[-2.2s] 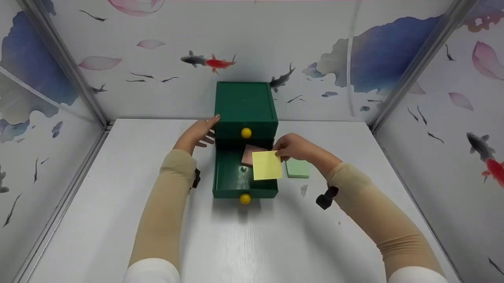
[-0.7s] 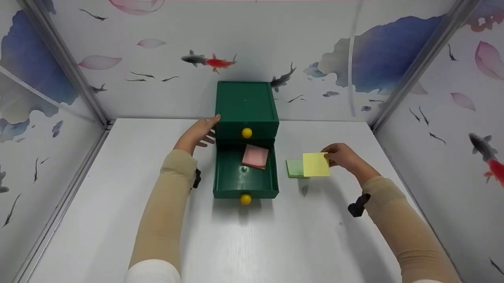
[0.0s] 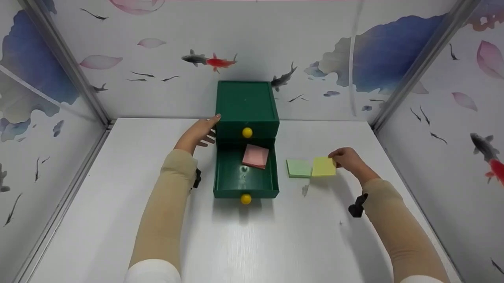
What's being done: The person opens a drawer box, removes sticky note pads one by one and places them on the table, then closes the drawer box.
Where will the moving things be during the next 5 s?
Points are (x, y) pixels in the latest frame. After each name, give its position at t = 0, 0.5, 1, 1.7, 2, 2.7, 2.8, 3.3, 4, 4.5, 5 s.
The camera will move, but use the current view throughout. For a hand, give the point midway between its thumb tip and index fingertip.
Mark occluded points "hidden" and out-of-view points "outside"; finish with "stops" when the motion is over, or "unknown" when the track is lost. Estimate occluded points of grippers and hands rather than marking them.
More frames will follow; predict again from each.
right hand: (333, 158) (335, 159) (334, 162) (334, 162) (333, 162) (330, 162) (329, 161) (321, 157) (294, 156) (272, 155) (262, 160)

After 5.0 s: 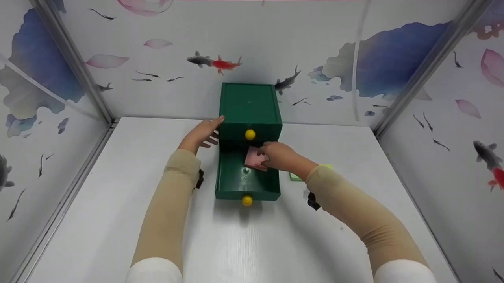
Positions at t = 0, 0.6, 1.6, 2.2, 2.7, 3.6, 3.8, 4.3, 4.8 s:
pink sticky note pad: (255, 159) (253, 158) (251, 159) (252, 160) (257, 160) (295, 160) (300, 164) (304, 174) (303, 190)
right hand: (264, 162) (263, 160) (259, 161) (260, 165) (264, 160) (305, 159) (309, 163) (312, 176) (311, 187)

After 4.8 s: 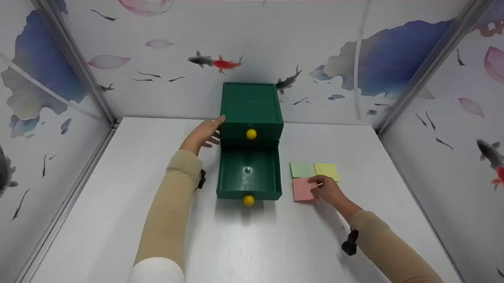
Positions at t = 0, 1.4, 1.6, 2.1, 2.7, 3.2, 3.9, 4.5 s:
right hand: (313, 186) (311, 193) (311, 193) (305, 193) (291, 198) (281, 198) (281, 197) (281, 185)

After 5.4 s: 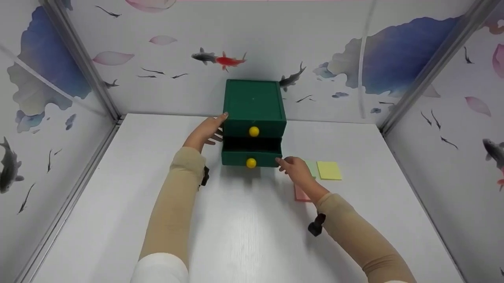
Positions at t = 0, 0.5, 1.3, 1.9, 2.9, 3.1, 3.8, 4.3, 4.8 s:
green drawer with yellow knob: (251, 156) (252, 151) (252, 146) stops
right hand: (281, 163) (280, 156) (280, 148) (275, 154) (255, 164) (254, 164) (254, 170) (254, 177) (254, 183)

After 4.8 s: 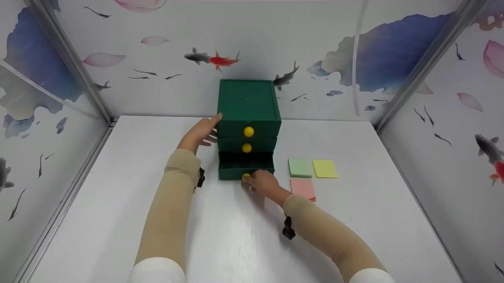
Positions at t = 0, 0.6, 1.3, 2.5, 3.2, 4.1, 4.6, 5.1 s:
green drawer with yellow knob: (247, 168) (246, 173) (246, 179) (246, 183) stops
right hand: (250, 183) (251, 192) (251, 203) (253, 209) (251, 177) (249, 170) stops

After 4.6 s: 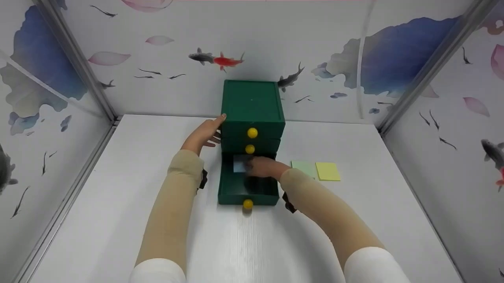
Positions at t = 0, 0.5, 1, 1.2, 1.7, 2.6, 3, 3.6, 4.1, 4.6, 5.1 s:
blue sticky note pad: (242, 164) (242, 163) (242, 168) (241, 171) (239, 173) (241, 176) (248, 174) (259, 172) (282, 170) (311, 177) (328, 187)
right hand: (251, 172) (251, 170) (253, 173) (253, 176) (249, 176) (250, 174) (256, 173) (266, 168) (290, 164) (319, 172) (338, 179)

